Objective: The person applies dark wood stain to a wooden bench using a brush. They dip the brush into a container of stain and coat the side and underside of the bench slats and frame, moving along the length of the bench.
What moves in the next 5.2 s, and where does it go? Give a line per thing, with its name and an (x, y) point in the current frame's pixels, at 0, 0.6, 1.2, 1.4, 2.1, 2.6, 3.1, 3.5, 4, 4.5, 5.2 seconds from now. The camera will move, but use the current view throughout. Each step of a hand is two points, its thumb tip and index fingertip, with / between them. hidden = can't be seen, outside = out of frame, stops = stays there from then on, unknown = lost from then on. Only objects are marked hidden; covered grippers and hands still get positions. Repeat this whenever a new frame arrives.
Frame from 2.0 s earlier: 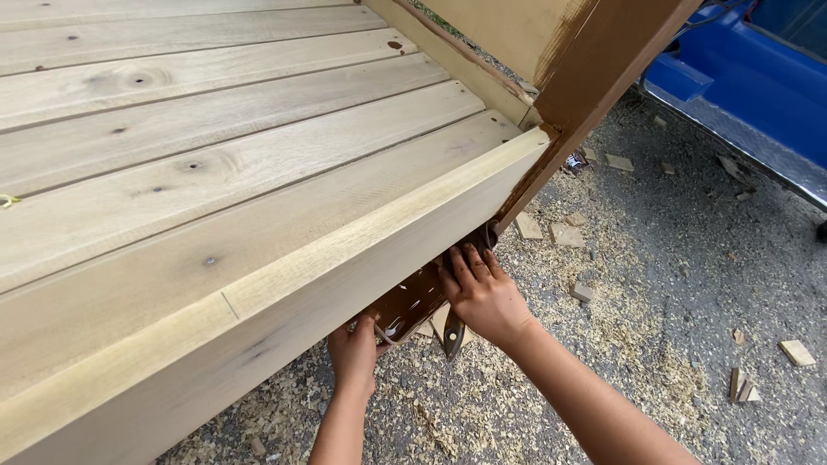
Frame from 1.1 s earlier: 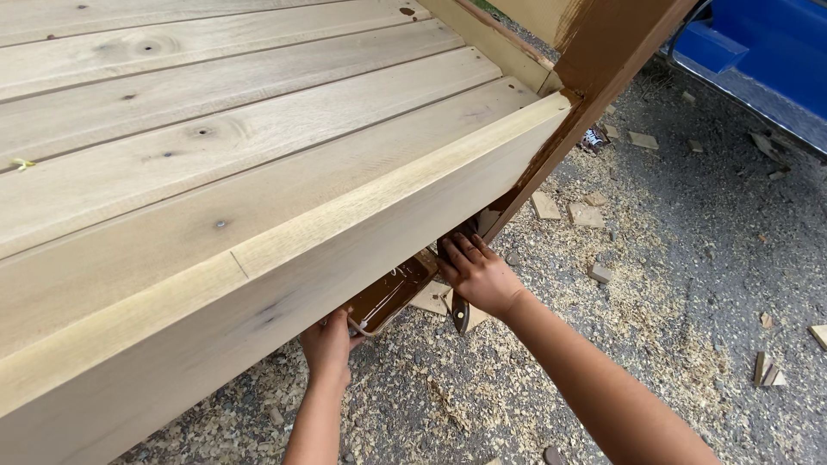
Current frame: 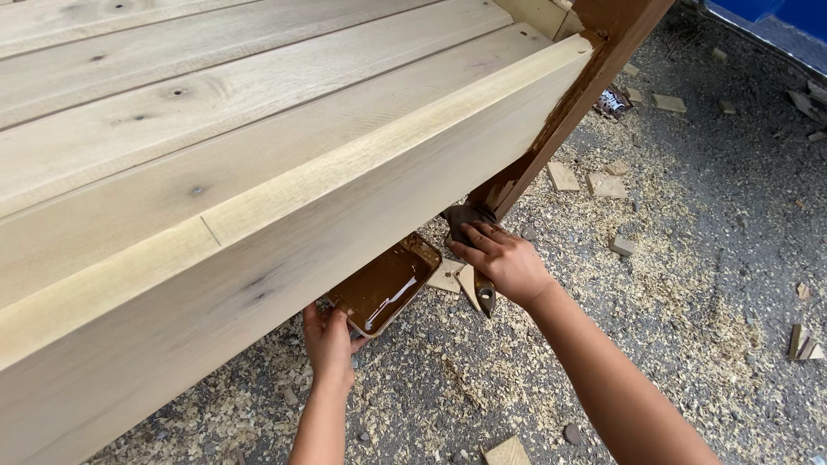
rectangular plastic tub of brown stain: (384, 284) (395, 280) (401, 278) (400, 282) (396, 279) (366, 294) (389, 288) (388, 289) (393, 286) (422, 280) (405, 284)
paintbrush with yellow and dark handle: (473, 257) (485, 247) (487, 263) (499, 255) (483, 248) (458, 276) (493, 260) (505, 244) (479, 230) (463, 256) (485, 221)
left hand: (344, 307)/(317, 288) (355, 306)/(327, 284) (364, 303)/(337, 280) (359, 306)/(332, 285) (353, 300)/(332, 282) (321, 324)/(310, 312) (344, 312)/(334, 298) (342, 316)/(339, 306) (357, 305)/(339, 293) (394, 310)/(371, 274) (375, 310)/(341, 287)
right hand: (471, 260)/(452, 240) (479, 237)/(463, 217) (485, 256)/(464, 236) (484, 255)/(469, 234) (473, 247)/(457, 230) (452, 279)/(436, 264) (484, 254)/(479, 238) (489, 240)/(491, 225) (465, 232)/(467, 219) (455, 267)/(449, 245) (474, 224)/(471, 207)

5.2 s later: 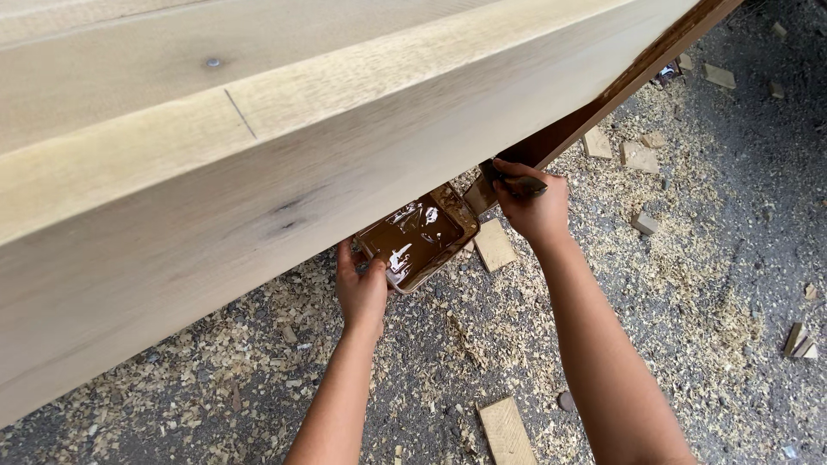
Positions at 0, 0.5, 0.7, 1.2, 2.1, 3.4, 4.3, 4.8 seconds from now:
paintbrush with yellow and dark handle: (510, 181) (523, 183) (492, 186) (521, 186) (514, 202) (555, 190) (489, 198) (492, 217)
left hand: (381, 261)/(347, 232) (370, 252)/(350, 238) (369, 255)/(355, 242) (365, 254)/(360, 245) (370, 254)/(360, 241) (361, 237)/(359, 238) (354, 238)/(353, 233) (354, 247)/(352, 241)
right hand: (498, 184)/(498, 164) (509, 184)/(511, 164) (483, 188)/(492, 179) (508, 189)/(512, 174) (501, 203)/(508, 197) (543, 166)/(547, 151) (481, 193)/(477, 174) (485, 216)/(467, 198)

